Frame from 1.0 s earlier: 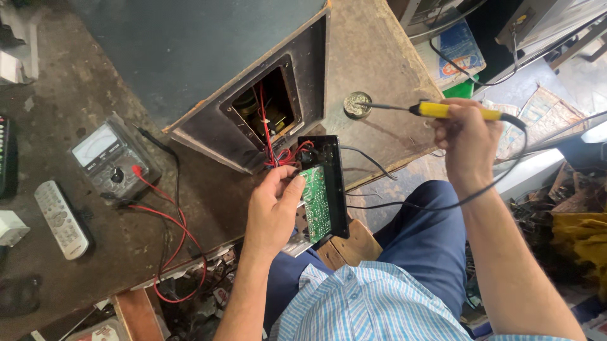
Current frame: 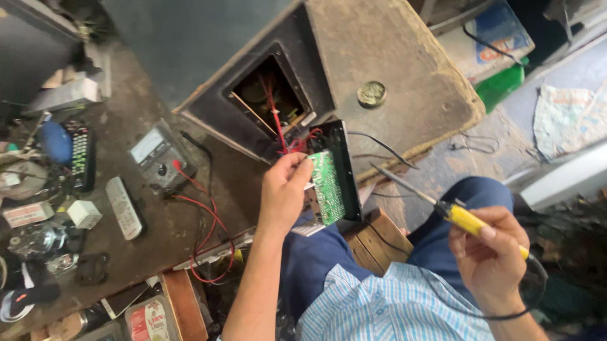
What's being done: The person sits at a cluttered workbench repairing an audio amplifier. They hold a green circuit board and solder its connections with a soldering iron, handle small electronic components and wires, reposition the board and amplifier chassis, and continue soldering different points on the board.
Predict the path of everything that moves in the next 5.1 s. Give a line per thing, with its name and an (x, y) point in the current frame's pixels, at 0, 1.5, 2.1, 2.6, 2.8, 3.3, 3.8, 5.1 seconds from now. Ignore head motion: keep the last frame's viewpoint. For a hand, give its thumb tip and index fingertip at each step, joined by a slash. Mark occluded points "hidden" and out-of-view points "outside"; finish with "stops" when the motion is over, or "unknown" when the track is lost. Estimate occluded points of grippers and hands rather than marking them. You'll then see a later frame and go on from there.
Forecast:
yellow soldering iron: (461, 217) (382, 216) (384, 216) (383, 216) (382, 219) (383, 222) (372, 228) (400, 185)
right hand: (489, 232)/(474, 225) (399, 226)/(391, 213) (402, 229)/(396, 216) (400, 231)/(394, 216) (399, 233)/(395, 216) (400, 236)/(398, 221) (380, 247)/(384, 232) (421, 191)/(409, 177)

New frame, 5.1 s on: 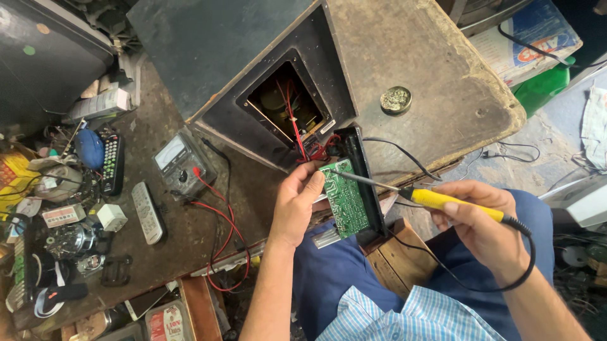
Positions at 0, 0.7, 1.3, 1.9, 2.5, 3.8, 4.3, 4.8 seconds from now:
yellow soldering iron: (428, 198) (427, 207) (432, 228) (514, 124) (463, 104) (514, 85) (511, 101) (451, 119)
green circuit board with black amplifier panel: (346, 196) (346, 197) (347, 196) (352, 197) (356, 202) stops
left hand: (321, 172)/(330, 164) (320, 173)/(330, 166) (320, 172)/(331, 165) (325, 175)/(336, 166) (331, 181)/(339, 171) stops
right hand: (452, 205)/(438, 190) (451, 214)/(439, 200) (454, 244)/(450, 222) (526, 133)/(538, 121) (478, 103)/(481, 98) (537, 82)/(537, 79) (534, 97)/(533, 95) (472, 122)/(468, 113)

